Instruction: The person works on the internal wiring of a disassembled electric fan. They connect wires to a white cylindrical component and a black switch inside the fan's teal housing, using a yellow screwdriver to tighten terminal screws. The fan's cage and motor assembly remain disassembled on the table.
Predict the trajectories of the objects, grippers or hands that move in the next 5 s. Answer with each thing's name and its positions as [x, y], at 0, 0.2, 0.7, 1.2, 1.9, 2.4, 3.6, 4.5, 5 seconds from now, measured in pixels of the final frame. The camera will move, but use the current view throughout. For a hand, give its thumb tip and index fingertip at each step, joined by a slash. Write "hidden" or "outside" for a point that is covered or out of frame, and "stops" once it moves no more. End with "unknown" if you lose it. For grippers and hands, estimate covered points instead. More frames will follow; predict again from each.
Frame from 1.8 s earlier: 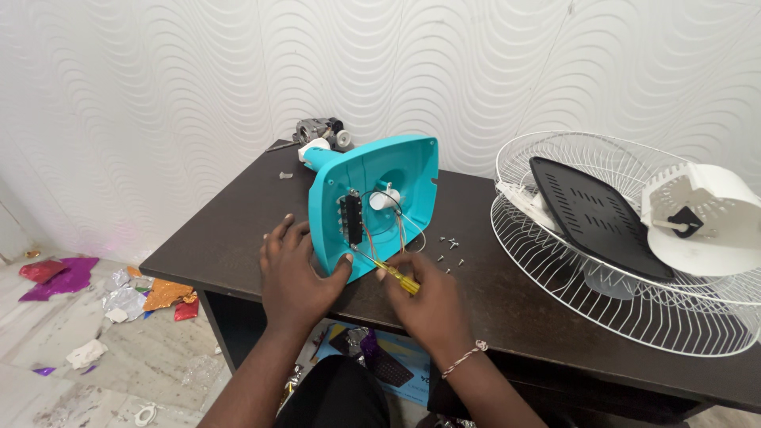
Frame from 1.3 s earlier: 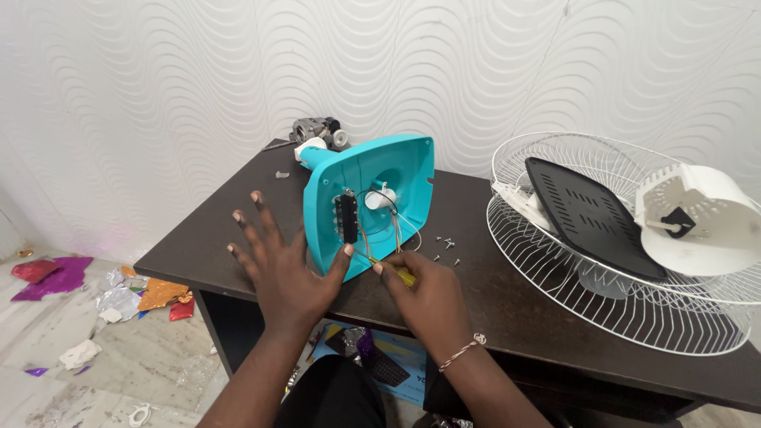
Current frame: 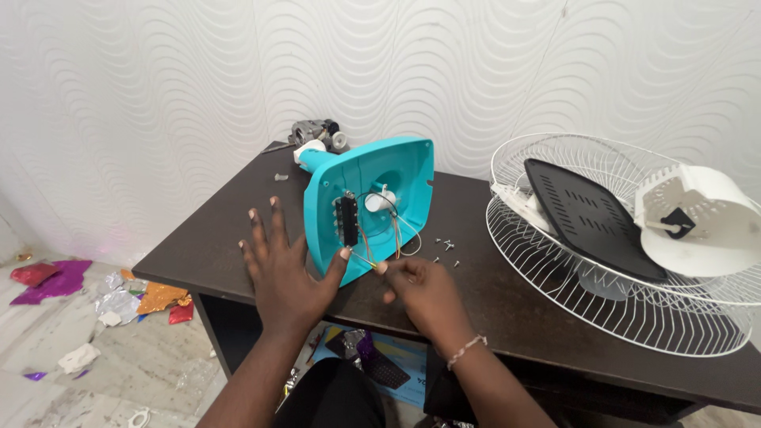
yellow screwdriver: [380, 267] [423, 257] [489, 253] [486, 265] [505, 258] [511, 250] stops
white plastic motor cover: [698, 219] [698, 219] [698, 219] [698, 219] [698, 219] [693, 213] [669, 174] [676, 175] [711, 159]
black vented base plate: [591, 219] [591, 219] [591, 219] [591, 219] [591, 219] [590, 212] [548, 199] [541, 200] [550, 202]
left hand: [351, 252]/[321, 226] [346, 251]/[319, 226] [343, 253]/[320, 227] [329, 252]/[304, 222] [499, 245]/[496, 220] [563, 207]/[529, 186] [508, 165]/[487, 154] [502, 171]/[481, 161] [505, 177]/[483, 171]
right hand: [380, 268]/[381, 275] [420, 262]/[428, 249] [488, 264]/[498, 253] [480, 271]/[489, 257] [517, 274]/[517, 256] [721, 217]/outside [715, 207]/[725, 163] [732, 207]/[744, 162] [748, 214]/[721, 159]

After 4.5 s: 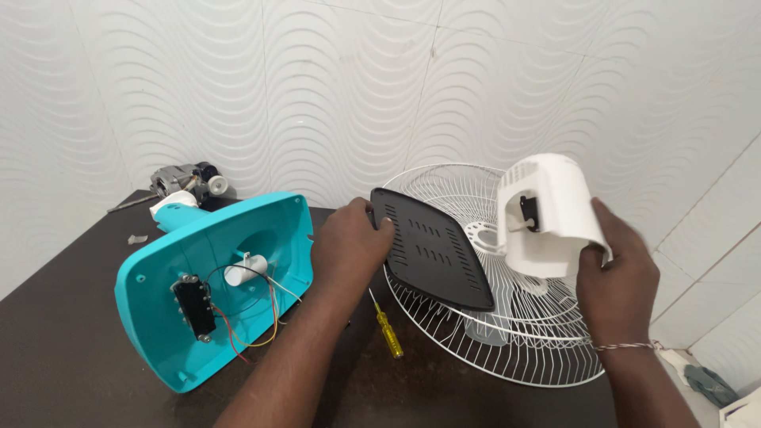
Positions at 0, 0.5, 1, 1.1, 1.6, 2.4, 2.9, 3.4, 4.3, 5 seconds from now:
white plastic motor cover: [548, 215] [572, 201] [590, 189] [601, 186] [581, 212] [525, 223] [508, 218] [497, 225] [494, 242] [495, 246]
left hand: [387, 221]/[368, 209] [392, 226]/[372, 219] [395, 231]/[375, 218] [396, 231]/[375, 217] [527, 276]/[524, 272] [546, 265]/[536, 252] [533, 260]/[525, 255] [527, 243]/[526, 253] [518, 232]/[509, 209] [525, 248]/[520, 218]
right hand: [596, 246]/[600, 203] [608, 254]/[579, 205] [609, 255]/[575, 212] [611, 252]/[577, 212] [616, 247]/[638, 191] [576, 264]/[571, 210] [561, 259]/[555, 204] [558, 262]/[544, 205] [544, 264]/[524, 223] [528, 268]/[581, 200]

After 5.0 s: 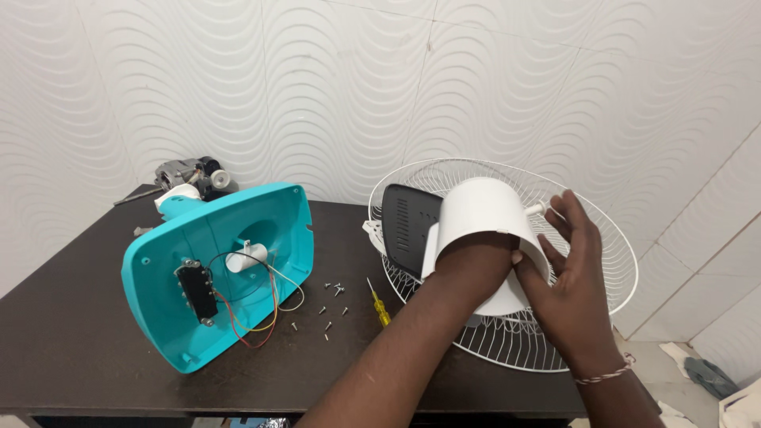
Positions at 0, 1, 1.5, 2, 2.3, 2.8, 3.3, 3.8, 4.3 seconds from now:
white plastic motor cover: [484, 238] [486, 236] [503, 239] [503, 242] [502, 242] [500, 241] [495, 240] [490, 240] [487, 239]
left hand: [512, 240]/[508, 211] [513, 246]/[504, 227] [512, 248]/[499, 231] [532, 245]/[529, 247] [485, 237]/[493, 229] [494, 233]/[496, 227] [492, 233]/[490, 234] [500, 234]/[511, 232] [524, 242]/[520, 253]
right hand: [513, 257]/[562, 192] [538, 260]/[548, 217] [549, 258]/[555, 221] [554, 256]/[552, 226] [548, 254]/[548, 229] [549, 243]/[541, 233] [544, 240]/[537, 232] [539, 243]/[537, 233] [533, 254]/[541, 206]

